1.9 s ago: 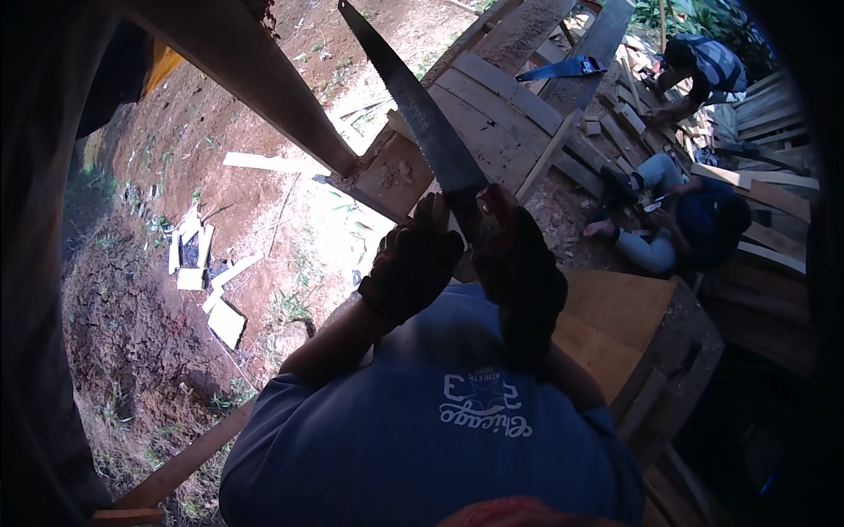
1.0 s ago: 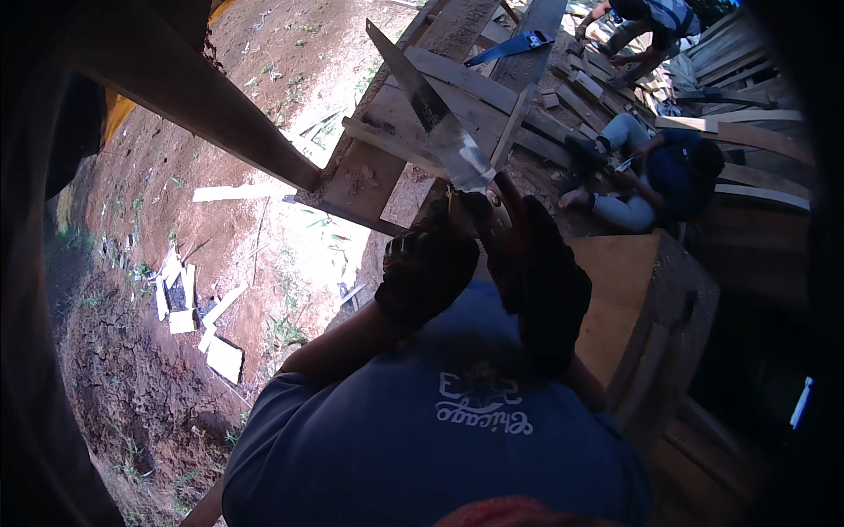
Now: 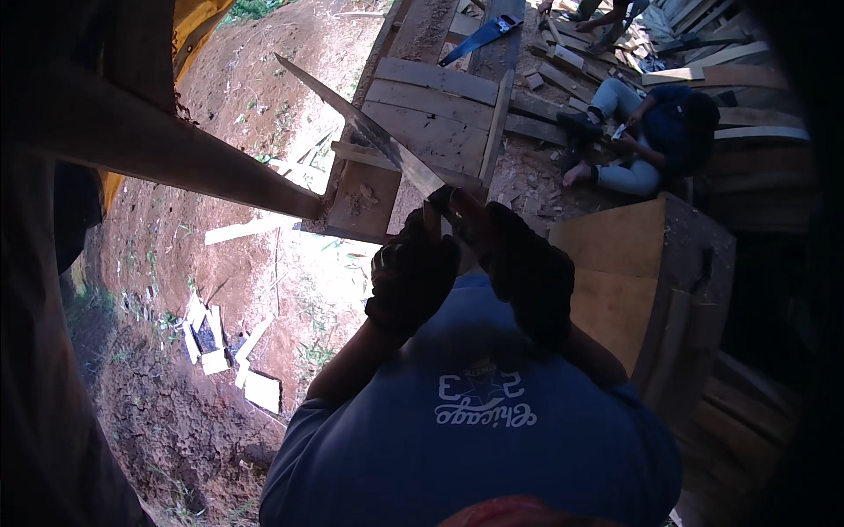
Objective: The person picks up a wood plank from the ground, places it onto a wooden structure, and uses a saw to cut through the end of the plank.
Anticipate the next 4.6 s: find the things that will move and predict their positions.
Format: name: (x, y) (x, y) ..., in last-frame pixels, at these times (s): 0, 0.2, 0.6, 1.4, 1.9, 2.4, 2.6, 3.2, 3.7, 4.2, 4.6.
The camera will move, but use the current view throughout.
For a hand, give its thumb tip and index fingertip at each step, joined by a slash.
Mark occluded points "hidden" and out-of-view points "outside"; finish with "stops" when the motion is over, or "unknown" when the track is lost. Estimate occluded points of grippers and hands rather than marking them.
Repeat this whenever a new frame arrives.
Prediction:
red-handled hand saw: (393, 152) (400, 163) (406, 167) (457, 144) (666, 179) (697, 276) (699, 271) (718, 179) stops
short pale wood plank: (435, 221) (441, 224) (451, 213) (430, 226) (439, 219) (446, 214) (450, 215) (439, 213) (451, 223) (451, 222) (459, 216)
thin wood offcut strip: hidden hidden hidden (464, 196) (464, 196) (464, 196) (464, 196) (459, 170) (487, 218) (487, 224) (496, 234)
left hand: (454, 241)/(429, 209) (454, 243)/(435, 212) (448, 244)/(431, 218) (418, 246)/(397, 212) (420, 216)/(393, 196) (430, 218)/(417, 188) (431, 226)/(432, 209) (429, 227)/(402, 202) (462, 233)/(434, 226) (460, 230)/(429, 221) (468, 229)/(439, 219)
right hand: (486, 250)/(476, 196) (494, 252)/(476, 209) (475, 277)/(455, 232) (517, 231)/(517, 197) (687, 273)/(693, 246) (670, 339)/(680, 324) (658, 294)/(674, 282) (449, 191)/(453, 171) (474, 218)/(465, 213) (467, 220)/(460, 216) (467, 225)/(463, 224)

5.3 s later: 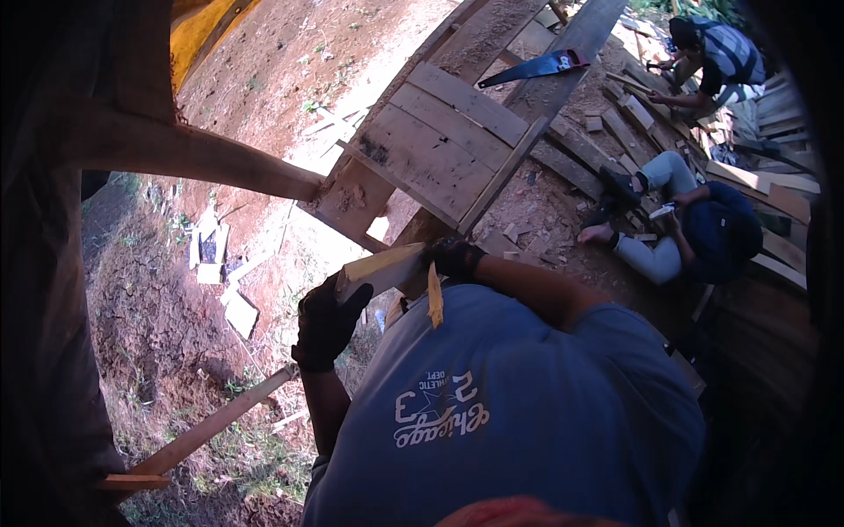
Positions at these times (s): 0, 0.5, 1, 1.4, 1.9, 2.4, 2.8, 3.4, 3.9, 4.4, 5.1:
short pale wood plank: (382, 270) (374, 258) (367, 258) (367, 257) (369, 257) (367, 259) (370, 255) (347, 245) (423, 232) (411, 268) (381, 269)
thin wood offcut strip: (434, 292) (605, 212) hidden hidden hidden hidden hidden hidden hidden hidden hidden
left hand: (368, 288)/(351, 276) (351, 267)/(330, 262) (342, 264)/(324, 256) (338, 263)/(322, 255) (345, 259)/(330, 254) (351, 260)/(334, 256) (353, 259)/(334, 255) (252, 284)/(253, 270) (365, 281)/(353, 268) (424, 285)/(422, 221) (379, 261)/(358, 213)
right hand: (429, 267)/(425, 263) (564, 224)/(558, 236) (697, 162)/(687, 157) (674, 78)/(665, 71) (510, 234)/(510, 235) (456, 228)/(456, 220) (420, 254)/(419, 242) (459, 209)/(449, 197) (477, 197)/(478, 172) (437, 266)/(426, 243) (562, 374)/(587, 373)

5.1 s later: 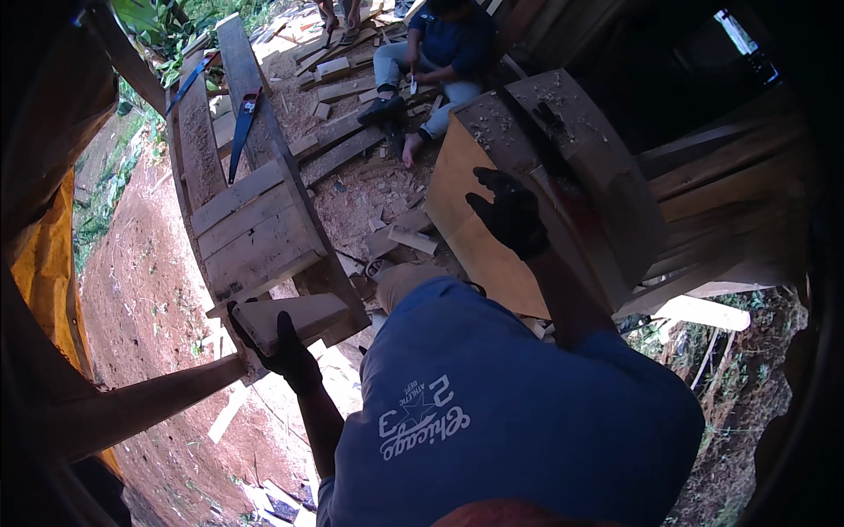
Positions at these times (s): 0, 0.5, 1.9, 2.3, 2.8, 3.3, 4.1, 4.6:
red-handled hand saw: (545, 149) (540, 143) (277, 367) (270, 382) (266, 382) (270, 313) (248, 365) (255, 344)
left hand: (281, 316)/(240, 312) (278, 329)/(246, 324) (332, 349)/(327, 342) (307, 366)/(328, 355) (297, 371)/(307, 354) (263, 330)/(245, 317) (264, 349)/(244, 345) (241, 343)/(222, 335)
right hand: (474, 197)/(482, 173) (568, 206)/(577, 202) (372, 376)/(347, 349) (361, 375)/(355, 342) (360, 366)/(352, 334) (367, 328)/(351, 315) (334, 367)/(323, 343) (333, 348)/(322, 326)

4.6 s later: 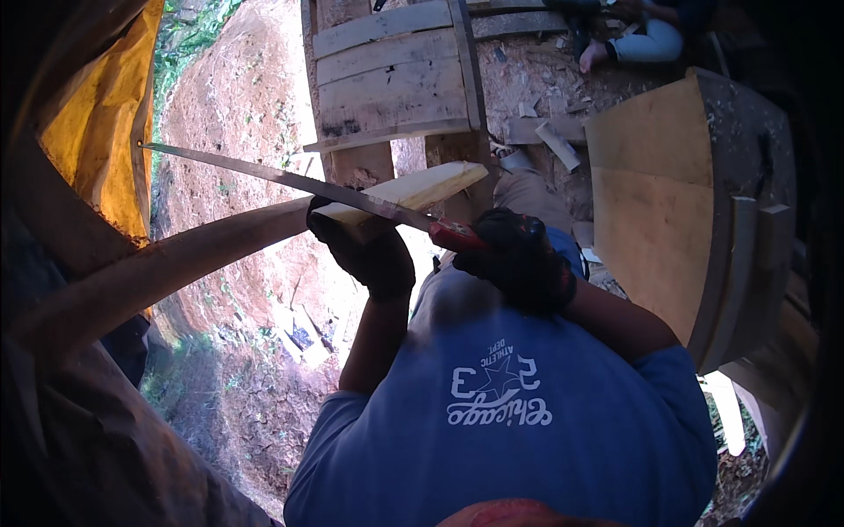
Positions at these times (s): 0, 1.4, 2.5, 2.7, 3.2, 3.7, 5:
red-handled hand saw: (353, 199) (397, 180) (422, 183) (401, 183) (414, 173) (382, 311) (495, 181)
short pale wood plank: (402, 196) (404, 195) (401, 200) (397, 201) (397, 196) (444, 227) (445, 236)
left hand: (343, 216)/(319, 194) (343, 207)/(336, 200) (348, 215)/(329, 207) (357, 214)/(331, 207) (348, 211)/(340, 206) (431, 307)/(423, 280) (446, 312)/(410, 263)
right hand: (459, 264)/(461, 237) (492, 257)/(485, 235) (503, 249)/(492, 223) (488, 263)/(485, 241) (512, 259)/(494, 236) (494, 353)/(510, 308) (579, 226)/(566, 213)

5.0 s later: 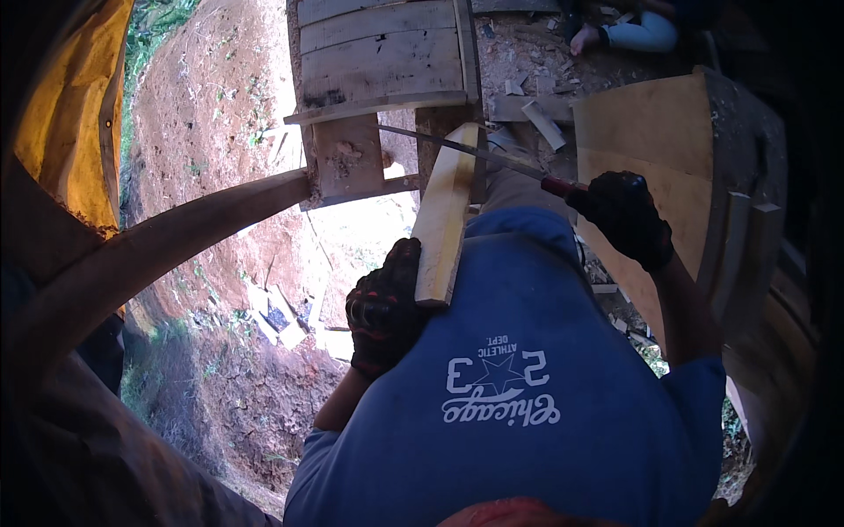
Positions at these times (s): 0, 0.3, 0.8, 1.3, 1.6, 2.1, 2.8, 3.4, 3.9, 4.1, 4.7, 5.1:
red-handled hand saw: (494, 158) (404, 286) (439, 210) (531, 159) (391, 240) (502, 155) (529, 133) (455, 454) (498, 279) (626, 41) (720, 181) (719, 170)
short pale wood plank: (444, 215) (442, 202) (444, 202) (435, 207) (442, 191) (440, 201) (396, 187) (386, 186) (389, 182) (391, 176) (412, 153) (405, 156)
left hand: (446, 296)/(406, 244) (426, 289)/(402, 254) (429, 287)/(403, 247) (431, 287)/(393, 232) (435, 283)/(401, 232) (423, 281)/(397, 231) (375, 233)/(358, 239) (366, 225)/(354, 247) (361, 232)/(343, 239) (362, 219)/(346, 239) (370, 175)/(337, 190) (365, 180)/(339, 193)
right hand: (581, 208)/(568, 194) (536, 299)/(543, 267) (563, 259)/(568, 244) (589, 209)/(579, 196) (524, 260)/(532, 238) (592, 212)/(579, 202) (616, 221)/(642, 190) (648, 243)/(707, 210) (680, 228)/(750, 203) (710, 184)/(757, 184) (713, 274)/(727, 274) (733, 222)/(746, 226)

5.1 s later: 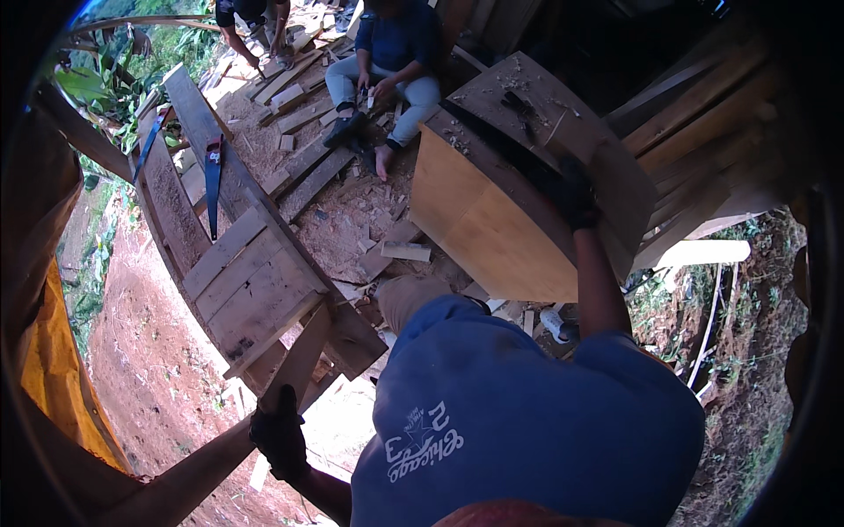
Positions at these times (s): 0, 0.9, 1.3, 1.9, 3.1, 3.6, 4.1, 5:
red-handled hand saw: (514, 153) (513, 150) (498, 134) (506, 133) hidden hidden hidden hidden
short pale wood plank: (298, 360) (299, 359) (294, 366) (306, 382) (283, 360) (301, 346) (297, 340) (296, 342)
left hand: (283, 388)/(279, 405) (285, 382)/(277, 403) (292, 385)/(286, 400) (312, 411)/(315, 424) (313, 400)/(290, 400) (284, 380)/(284, 373) (291, 346)/(271, 357) (283, 382)/(285, 374)
right hand: (544, 174)/(558, 161) (554, 169)/(555, 166) (532, 156)/(530, 140) (422, 249)/(420, 233) (294, 272)/(273, 272) (328, 267)/(304, 269) (331, 269)/(302, 266) (320, 266)/(299, 269)

